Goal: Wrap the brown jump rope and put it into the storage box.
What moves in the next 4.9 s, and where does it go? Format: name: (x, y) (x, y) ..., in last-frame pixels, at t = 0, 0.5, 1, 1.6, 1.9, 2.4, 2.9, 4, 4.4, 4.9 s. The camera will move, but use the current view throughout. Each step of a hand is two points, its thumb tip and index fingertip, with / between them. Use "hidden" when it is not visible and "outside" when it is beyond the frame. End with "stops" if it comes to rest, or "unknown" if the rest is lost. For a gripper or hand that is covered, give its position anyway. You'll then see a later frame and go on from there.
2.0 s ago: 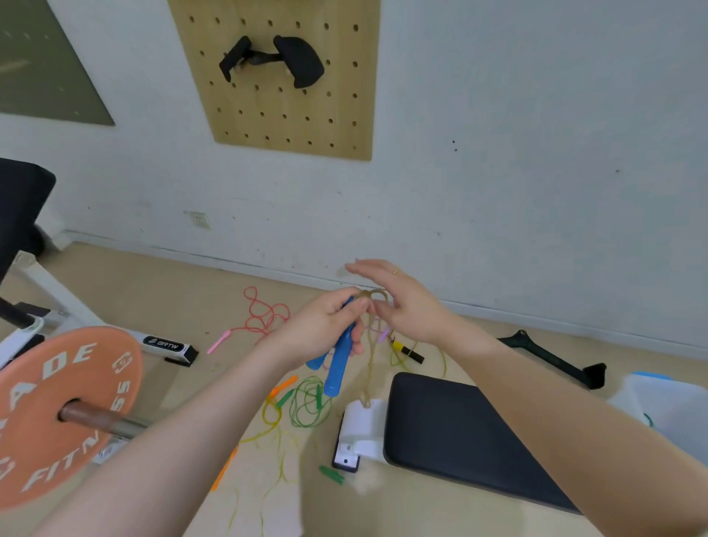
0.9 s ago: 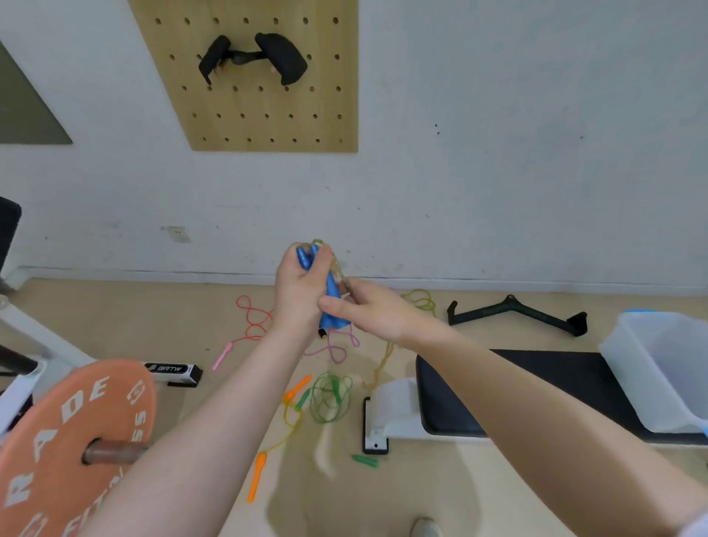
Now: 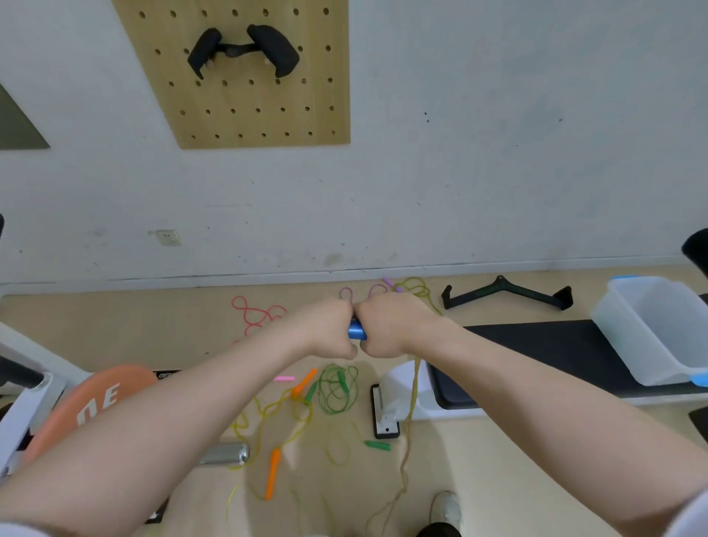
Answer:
brown jump rope with blue handles: (356, 329) (345, 302) (362, 349) (350, 320) (360, 311) (374, 375) (367, 335) (337, 335) (348, 385) (358, 347)
left hand: (349, 344)/(344, 330) (333, 316)/(333, 321) (345, 372)/(337, 366) (349, 348)/(344, 349) (358, 348)/(356, 332) (369, 405)/(351, 383) (361, 366)/(372, 344) (338, 378)/(347, 371) (342, 432)/(338, 389) (354, 373)/(354, 364)
right hand: (365, 332)/(357, 320) (351, 301)/(366, 324) (376, 354)/(387, 358) (360, 330)/(364, 345) (353, 347)/(373, 372) (389, 341)/(398, 336) (368, 362)/(380, 390) (345, 364)/(347, 386) (359, 373)/(386, 378) (365, 337)/(374, 347)

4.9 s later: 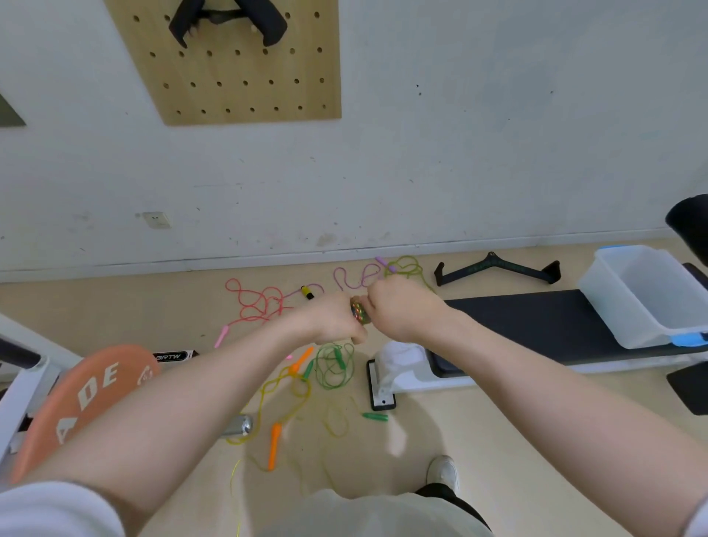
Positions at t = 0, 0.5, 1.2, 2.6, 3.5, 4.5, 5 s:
brown jump rope with blue handles: (360, 310) (361, 328) (346, 305) (354, 309) (374, 275) (360, 327) (368, 289)
left hand: (356, 336)/(356, 326) (360, 365)/(369, 345) (349, 338)/(344, 328) (341, 335)/(336, 323) (399, 260)/(397, 271) (364, 339)/(358, 314) (398, 307)/(390, 278)
right hand: (367, 300)/(376, 310) (365, 361)/(390, 363) (357, 305)/(364, 313) (346, 305)/(367, 284) (375, 268)/(362, 271) (365, 290)/(374, 276) (384, 294)/(381, 300)

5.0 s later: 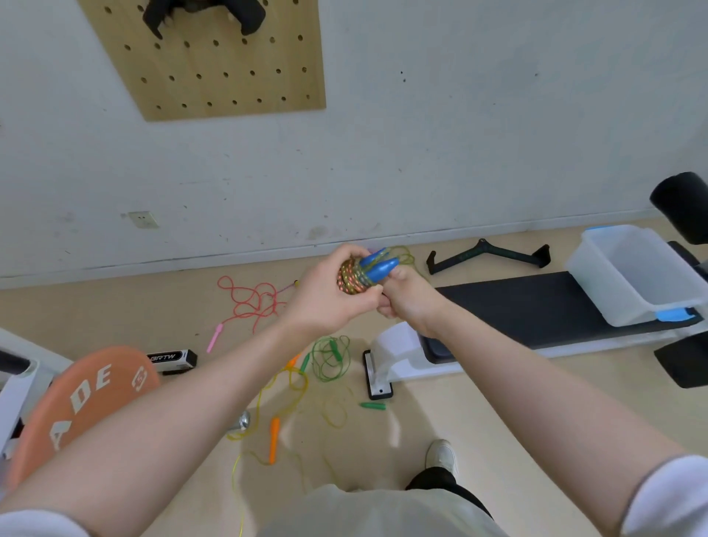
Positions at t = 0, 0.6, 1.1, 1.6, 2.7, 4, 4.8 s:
brown jump rope with blue handles: (355, 276) (350, 280) (358, 285) (372, 286) (355, 311) (516, 266) (648, 247)
left hand: (384, 292)/(375, 263) (367, 301)/(363, 274) (385, 301)/(376, 276) (387, 289)/(379, 259) (371, 321)/(368, 300) (510, 271)/(491, 239) (609, 257)/(595, 239)
right hand: (372, 281)/(368, 287) (368, 282)/(368, 273) (369, 289)/(373, 284) (384, 266)/(393, 272) (371, 298)/(374, 293) (529, 266)/(519, 265) (623, 256)/(641, 267)

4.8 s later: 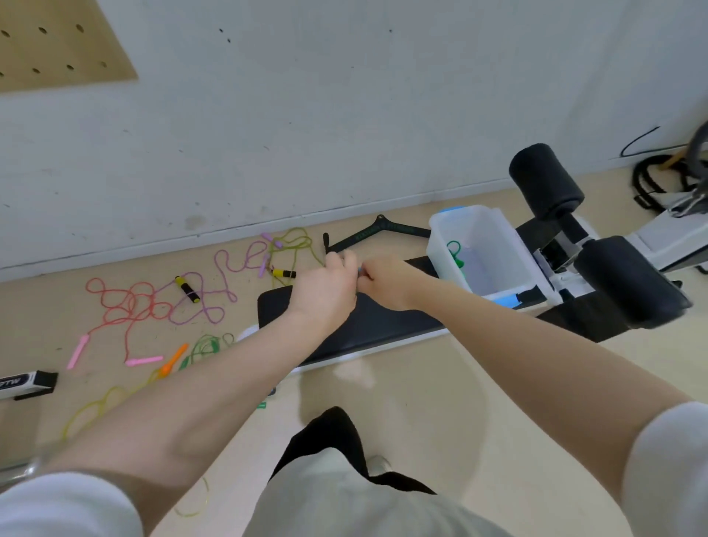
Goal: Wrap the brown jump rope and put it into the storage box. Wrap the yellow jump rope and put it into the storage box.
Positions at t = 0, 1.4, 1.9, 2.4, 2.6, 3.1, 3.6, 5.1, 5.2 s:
brown jump rope with blue handles: (361, 273) (490, 241) (498, 248) hidden hidden hidden hidden hidden hidden
yellow jump rope with green handles: (194, 493) (194, 493) (194, 493) (194, 493) (194, 493) (194, 493) (194, 493) (115, 474) (108, 483)
left hand: (350, 278)/(342, 254) (467, 209)/(459, 215) (426, 216)/(419, 220) (238, 360)/(237, 351) (138, 440)/(138, 425) (57, 440)/(61, 427) outside/(23, 529) outside outside
right hand: (359, 277)/(373, 290) (494, 238)/(494, 241) (454, 221)/(456, 222) (301, 308)/(302, 315) (242, 361)/(239, 372) (173, 365)/(174, 373) (99, 457)/(108, 460) (155, 457)/(160, 461) (139, 446)/(141, 454)

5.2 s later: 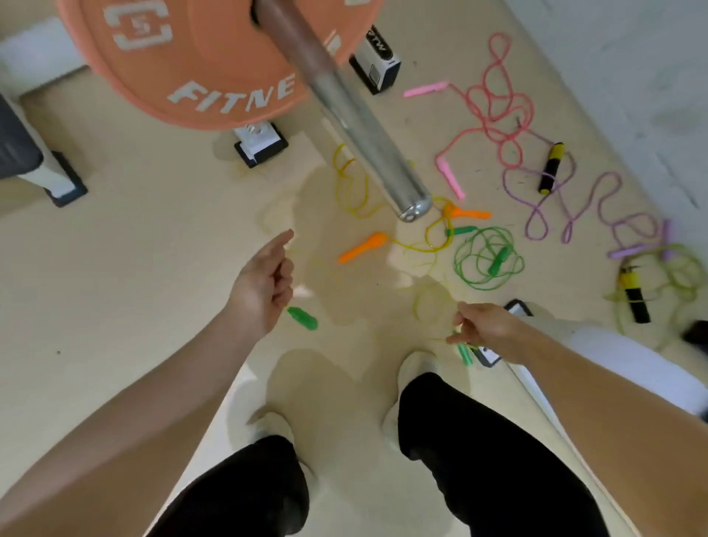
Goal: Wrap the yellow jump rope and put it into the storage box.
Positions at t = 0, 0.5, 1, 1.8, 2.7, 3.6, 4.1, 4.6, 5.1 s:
yellow jump rope with green handles: (382, 282) outside hidden hidden hidden hidden hidden hidden hidden

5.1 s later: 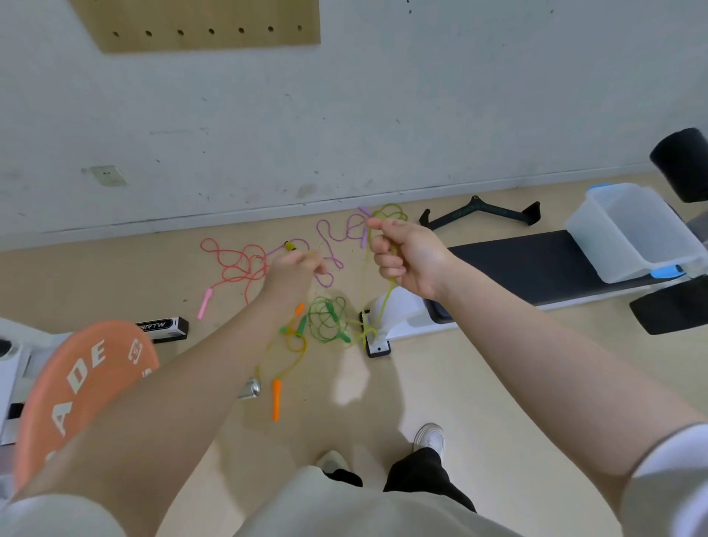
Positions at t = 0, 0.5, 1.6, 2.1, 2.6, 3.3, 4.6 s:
yellow jump rope with green handles: (371, 282) (355, 279) (371, 312) (386, 308) (408, 280) (455, 275) (467, 248)
left hand: (319, 256)/(326, 265) (361, 270)/(371, 283) (372, 273)/(389, 291) (385, 244)/(399, 246) (374, 201)/(394, 207) (474, 236)/(477, 257) (478, 241)/(480, 252)
right hand: (381, 228)/(372, 226) (399, 188)/(374, 194) (376, 225)/(358, 210) (396, 257)/(370, 267) (410, 242)/(392, 253) (460, 193)/(461, 193) (479, 240)/(475, 244)

